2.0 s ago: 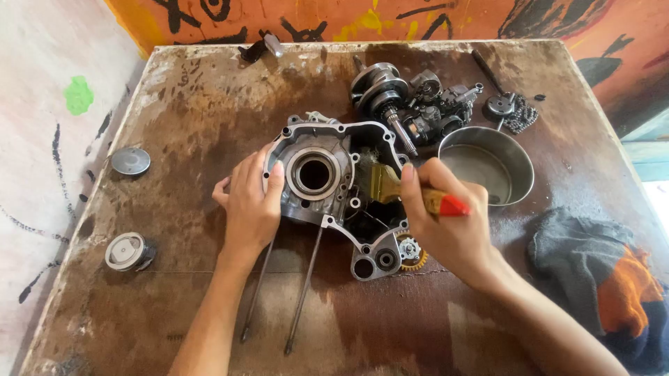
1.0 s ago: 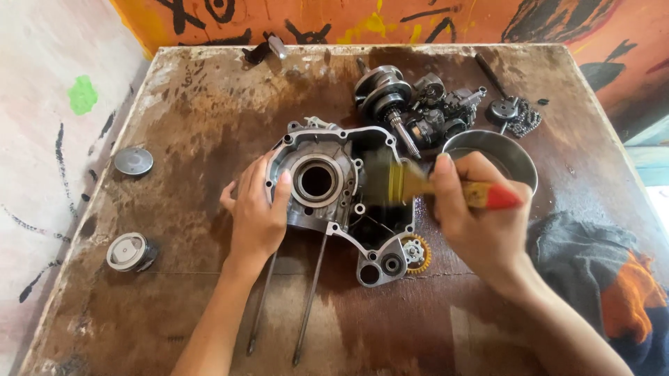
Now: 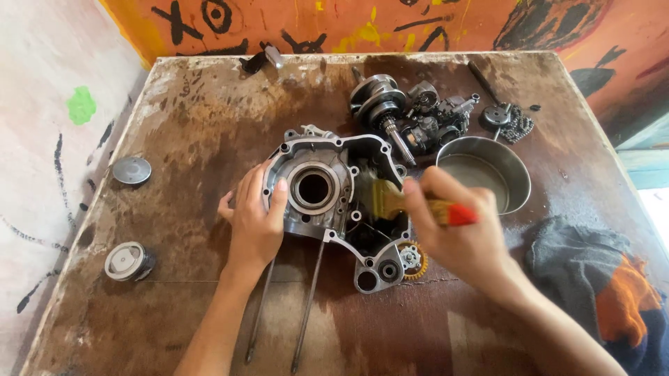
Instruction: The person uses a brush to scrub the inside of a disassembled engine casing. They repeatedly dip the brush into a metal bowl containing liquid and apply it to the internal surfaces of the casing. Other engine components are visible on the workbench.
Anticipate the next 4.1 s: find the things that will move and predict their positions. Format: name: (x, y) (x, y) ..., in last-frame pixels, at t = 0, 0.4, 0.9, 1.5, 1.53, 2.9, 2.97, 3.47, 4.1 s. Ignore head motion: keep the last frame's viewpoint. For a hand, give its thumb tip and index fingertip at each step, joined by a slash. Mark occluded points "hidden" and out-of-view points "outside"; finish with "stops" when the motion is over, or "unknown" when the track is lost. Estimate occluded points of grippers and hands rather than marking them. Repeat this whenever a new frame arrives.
wooden paintbrush with red tip: (412, 205) (411, 219) (430, 199) (416, 210) (423, 209) (404, 220) (411, 220) (414, 205) (414, 209)
right hand: (406, 189)/(420, 208) (406, 201)/(425, 220) (434, 172)/(440, 198) (414, 188)/(427, 213) (419, 184)/(430, 210) (395, 204)/(410, 226) (406, 197)/(420, 223) (405, 192)/(418, 214) (411, 194)/(422, 217)

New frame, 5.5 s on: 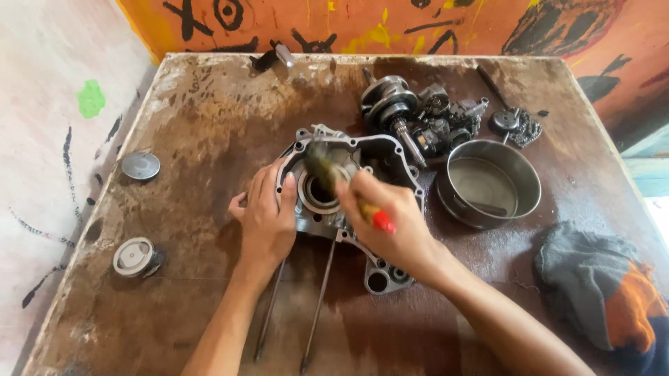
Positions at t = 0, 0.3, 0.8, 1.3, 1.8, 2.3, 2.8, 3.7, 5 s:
wooden paintbrush with red tip: (350, 192) (353, 195) (360, 200) (346, 191) (366, 195) (372, 197) (387, 197) (553, 156) (374, 194)
right hand: (338, 190)/(356, 204) (344, 191)/(360, 204) (349, 185)/(361, 204) (337, 196)/(353, 209) (352, 188)/(371, 202) (356, 187)/(380, 204) (374, 177)/(394, 201) (572, 119)/(570, 144) (367, 173)/(384, 195)

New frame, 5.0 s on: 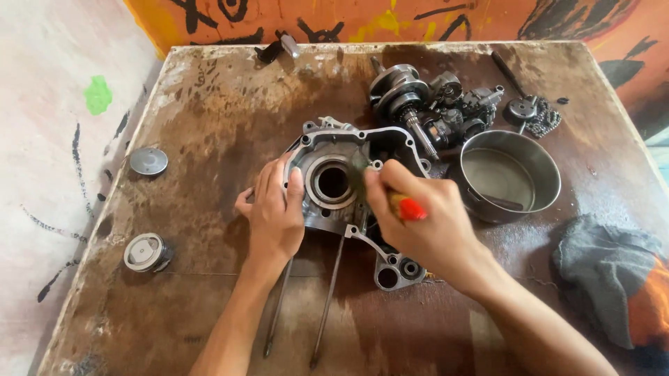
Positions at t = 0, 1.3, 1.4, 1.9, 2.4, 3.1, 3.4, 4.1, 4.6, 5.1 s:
wooden paintbrush with red tip: (383, 193) (388, 208) (392, 193) (381, 201) (351, 186) (348, 205) (351, 203) (377, 201) (385, 186) (390, 204)
right hand: (375, 172)/(393, 195) (372, 180)/(390, 205) (377, 178)/(391, 203) (368, 177)/(386, 204) (345, 175)/(362, 191) (339, 202)/(360, 206) (349, 192)/(368, 199) (361, 187)/(375, 198) (365, 175)/(389, 197) (369, 180)/(391, 199)

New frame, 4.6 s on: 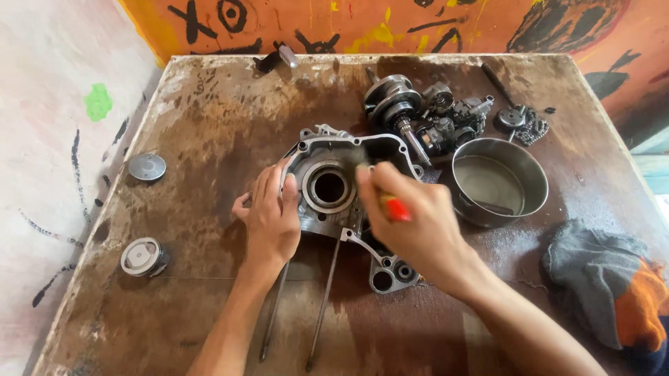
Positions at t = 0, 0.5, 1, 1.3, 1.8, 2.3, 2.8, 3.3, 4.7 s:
wooden paintbrush with red tip: (377, 189) (382, 206) (372, 194) (379, 187) (379, 214) (367, 201) (384, 202) (373, 198) (385, 194)

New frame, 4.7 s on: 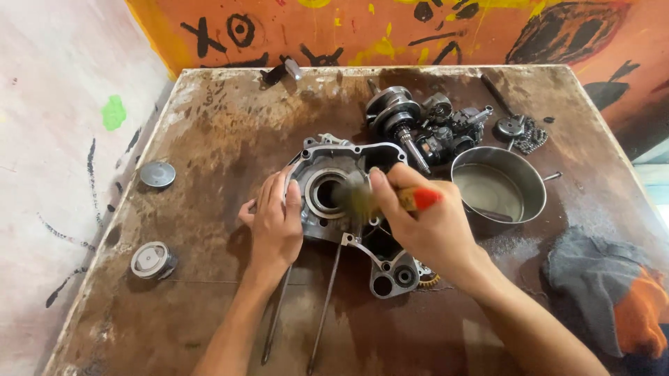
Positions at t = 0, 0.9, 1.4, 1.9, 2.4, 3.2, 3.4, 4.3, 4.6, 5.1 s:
wooden paintbrush with red tip: (386, 200) (383, 212) (378, 203) (381, 214) (379, 201) (378, 220) (388, 226) (402, 223) (401, 213) (417, 193)
aluminium engine casing with two long studs: (356, 212) (355, 211) (356, 215) (356, 214) (356, 212) (358, 214) (357, 214) (373, 201) stops
left hand: (293, 188)/(292, 168) (290, 185)/(291, 166) (292, 188)/(290, 168) (293, 187)/(292, 168) (294, 187)/(292, 166) (323, 251)/(306, 174) (321, 252)/(306, 174) (358, 243)/(321, 175) (358, 252)/(321, 174) (351, 226)/(320, 174)
right hand: (368, 187)/(386, 207) (364, 196)/(387, 215) (364, 185)/(384, 203) (365, 193)/(387, 213) (369, 186)/(390, 205) (356, 222)/(380, 214) (368, 222)/(387, 223) (390, 205)/(403, 217) (387, 194)/(407, 207) (395, 181)/(415, 198)

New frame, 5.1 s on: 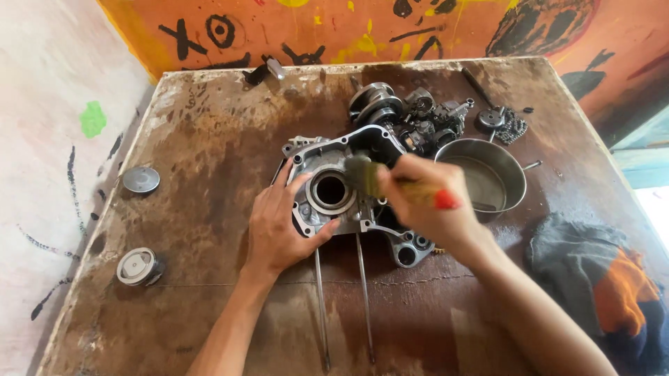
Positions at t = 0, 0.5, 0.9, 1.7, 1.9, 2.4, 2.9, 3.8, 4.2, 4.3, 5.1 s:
wooden paintbrush with red tip: (399, 187) (399, 193) (405, 187) (398, 200) (388, 200) (377, 207) (358, 225) (373, 186) (364, 205) (366, 218) (382, 194)
left hand: (337, 223)/(305, 173) (323, 178)/(311, 149) (317, 183)/(295, 145) (308, 183)/(296, 150) stops
right hand: (377, 176)/(398, 192) (375, 185)/(393, 193) (378, 180)/(396, 190) (376, 188)/(394, 199) (370, 186)/(387, 199) (353, 206)/(368, 202) (347, 231)/(336, 214) (363, 196)/(362, 177) (361, 209)/(352, 194) (360, 215)/(352, 200) (364, 197)/(365, 187)

